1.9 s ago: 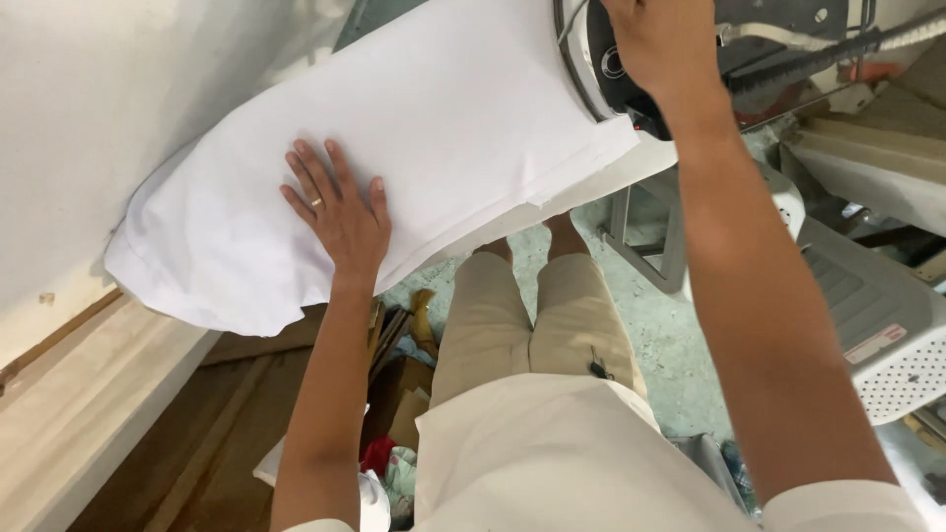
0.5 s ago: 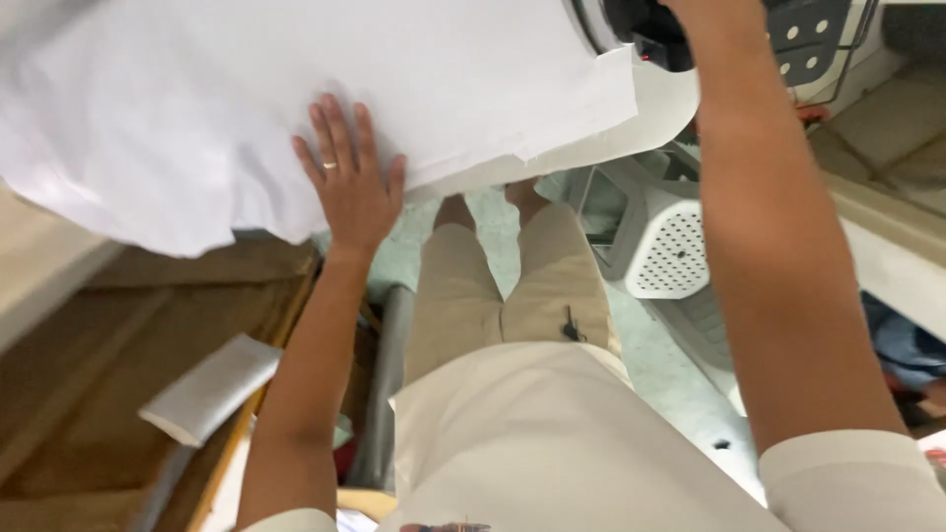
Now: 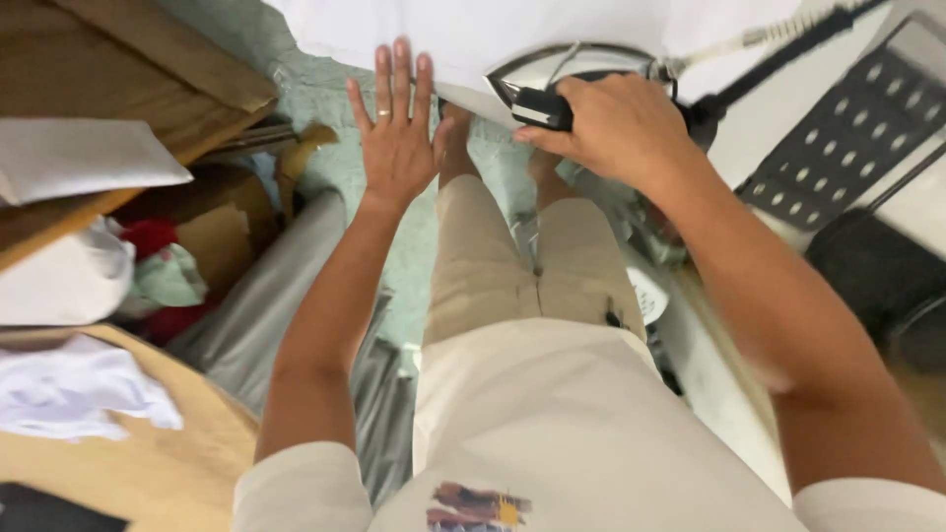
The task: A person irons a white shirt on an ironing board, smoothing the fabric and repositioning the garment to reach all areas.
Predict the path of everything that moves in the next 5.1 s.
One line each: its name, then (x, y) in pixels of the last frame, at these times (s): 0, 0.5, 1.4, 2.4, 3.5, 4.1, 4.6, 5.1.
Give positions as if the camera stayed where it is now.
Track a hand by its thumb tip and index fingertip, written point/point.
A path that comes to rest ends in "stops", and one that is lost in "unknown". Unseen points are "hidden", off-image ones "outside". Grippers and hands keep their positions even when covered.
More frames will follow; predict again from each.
black and chrome steam iron: (584, 92) (563, 77) (831, 190) (718, 47) (579, 34) (566, 30) (479, 21) (426, 3)
white shirt: (488, 33) (597, 13) (548, 33) outside outside outside outside outside
left hand: (459, 113)/(426, 57) (348, 115)/(317, 91) (701, 106)/(736, 20) (565, 72)/(550, 5) outside (430, 4)/(414, 20) outside (277, 23)/outside
right hand: (520, 136)/(577, 115) (506, 122)/(559, 100) (926, 139)/(881, 191) (676, 39)/(728, 49) (540, 41)/(601, 53) (532, 42)/(601, 39) (429, 28)/(492, 0) (376, 25)/(450, 22)

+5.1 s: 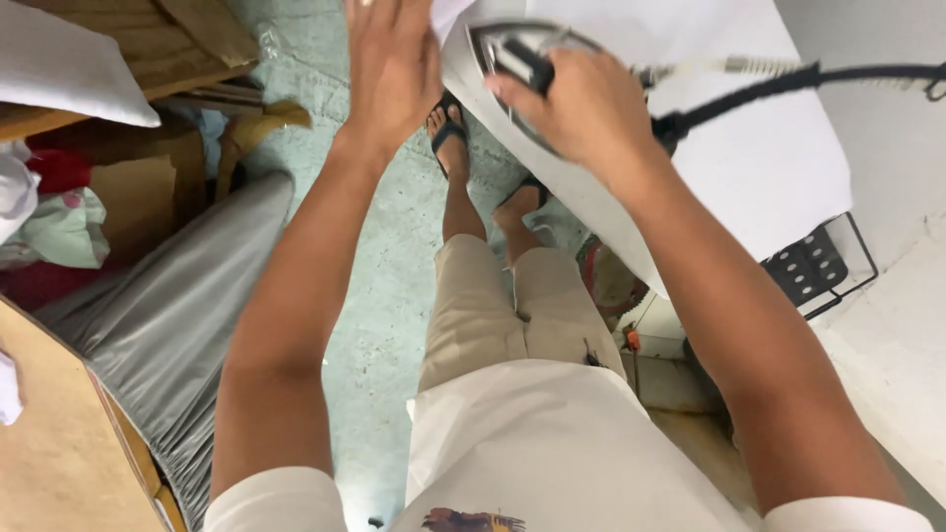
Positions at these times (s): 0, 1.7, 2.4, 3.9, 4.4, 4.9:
black and chrome steam iron: (544, 77) (749, 254) (813, 303) (764, 295) (752, 320) (698, 229)
white shirt: (709, 118) hidden (640, 42) (609, 38) (622, 21) (617, 73)
right hand: (495, 78)/(552, 98) (768, 218)/(769, 273) (808, 246)/(858, 259) (822, 293)/(821, 302) (771, 315)/(746, 312) (717, 207)/(680, 240)

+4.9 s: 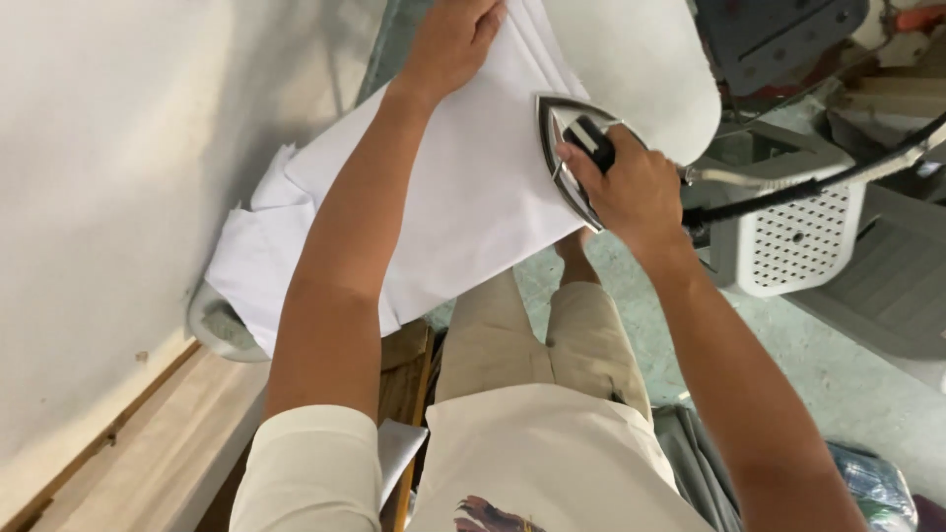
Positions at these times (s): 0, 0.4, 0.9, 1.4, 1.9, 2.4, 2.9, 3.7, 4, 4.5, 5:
black and chrome steam iron: (591, 155) (550, 88) (564, 93) (598, 168) (530, 34) (661, 216) (656, 199) (569, 92) (566, 46) (572, 111) (584, 108)
white shirt: (436, 199) (420, 187) (425, 190) (423, 183) (413, 186) (390, 205) (400, 197) (427, 186) (426, 170) (424, 195) (433, 177)
left hand: (499, 8)/(487, 23) (417, 53)/(412, 18) (412, 77)/(406, 52) outside (381, 186)/(342, 149) (512, 154)/(483, 102) (555, 253)/(546, 203) (461, 34)/outside (446, 38)/outside (477, 62)/(494, 18) outside
right hand: (563, 149)/(607, 162) (521, 56)/(567, 91) (533, 64)/(576, 98) (573, 166)/(608, 183) outside (623, 211)/(668, 218) (624, 213)/(668, 214) (545, 66)/(584, 93) outside/(587, 42) (546, 86)/(579, 99) (554, 94)/(602, 118)

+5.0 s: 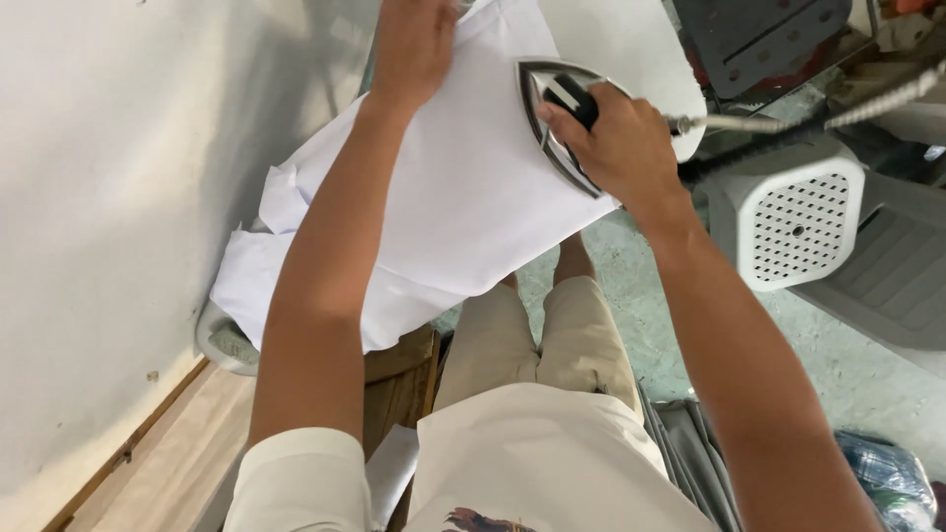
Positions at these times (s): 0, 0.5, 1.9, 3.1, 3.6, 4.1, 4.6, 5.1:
black and chrome steam iron: (573, 121) (527, 73) (762, 43) (551, 94) (605, 157) (659, 43) (524, 139) (614, 56)
white shirt: (429, 192) (419, 192) (424, 233) (411, 242) (415, 235) (421, 233) (428, 231) (411, 249)
left hand: outside/(446, 9) (384, 227)/(345, 192) (416, 204)/(374, 185) (388, 177)/(360, 158) (415, 166)/(389, 147) unknown
right hand: (543, 110)/(591, 129) (483, 33)/(541, 62) (753, 36)/(783, 13) (528, 121)/(567, 75) (582, 198)/(624, 159) (624, 56)/(678, 30) (498, 170)/(530, 123) (575, 67)/(619, 30)

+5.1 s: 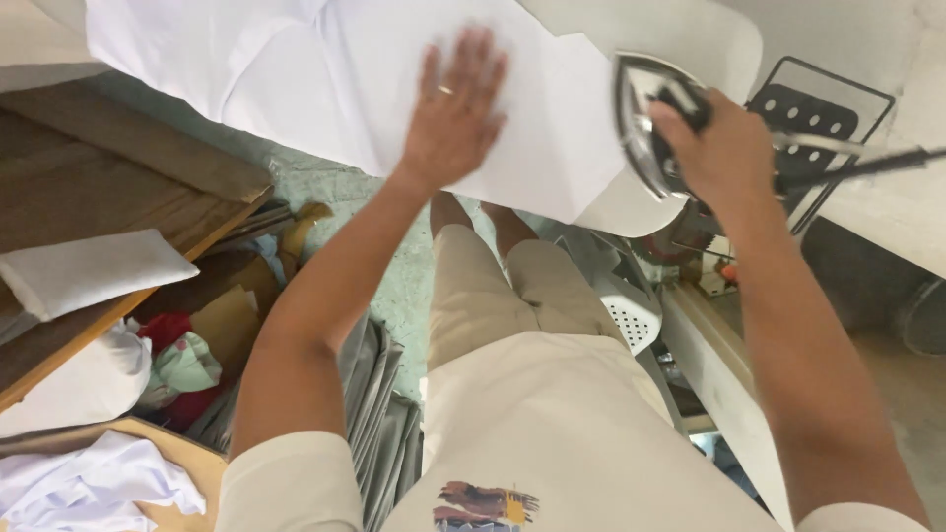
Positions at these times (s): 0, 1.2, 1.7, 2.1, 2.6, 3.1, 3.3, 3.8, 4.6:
black and chrome steam iron: (668, 126) (510, 22) (574, 99) (537, 51) (655, 183) (576, 214) (540, 153) outside outside
white shirt: (377, 89) hidden (400, 73) (387, 71) (370, 69) (386, 75) (385, 69) (358, 77) (375, 64)
right hand: (649, 102)/(681, 114) outside/(517, 17) (542, 98)/(587, 103) (500, 37)/(554, 46) (634, 181)/(668, 208) (551, 217)/(588, 242) (497, 164)/(547, 186) outside outside

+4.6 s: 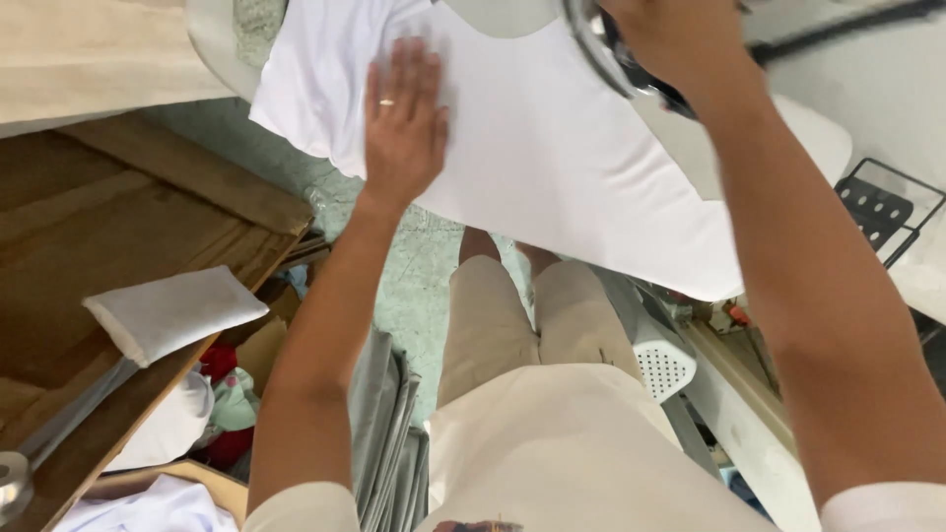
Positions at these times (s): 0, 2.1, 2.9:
black and chrome steam iron: (628, 44) (699, 218) (844, 254)
white shirt: (495, 133) hidden (510, 159)
right hand: outside/(672, 31) (686, 214)/(711, 218) (907, 214)/outside

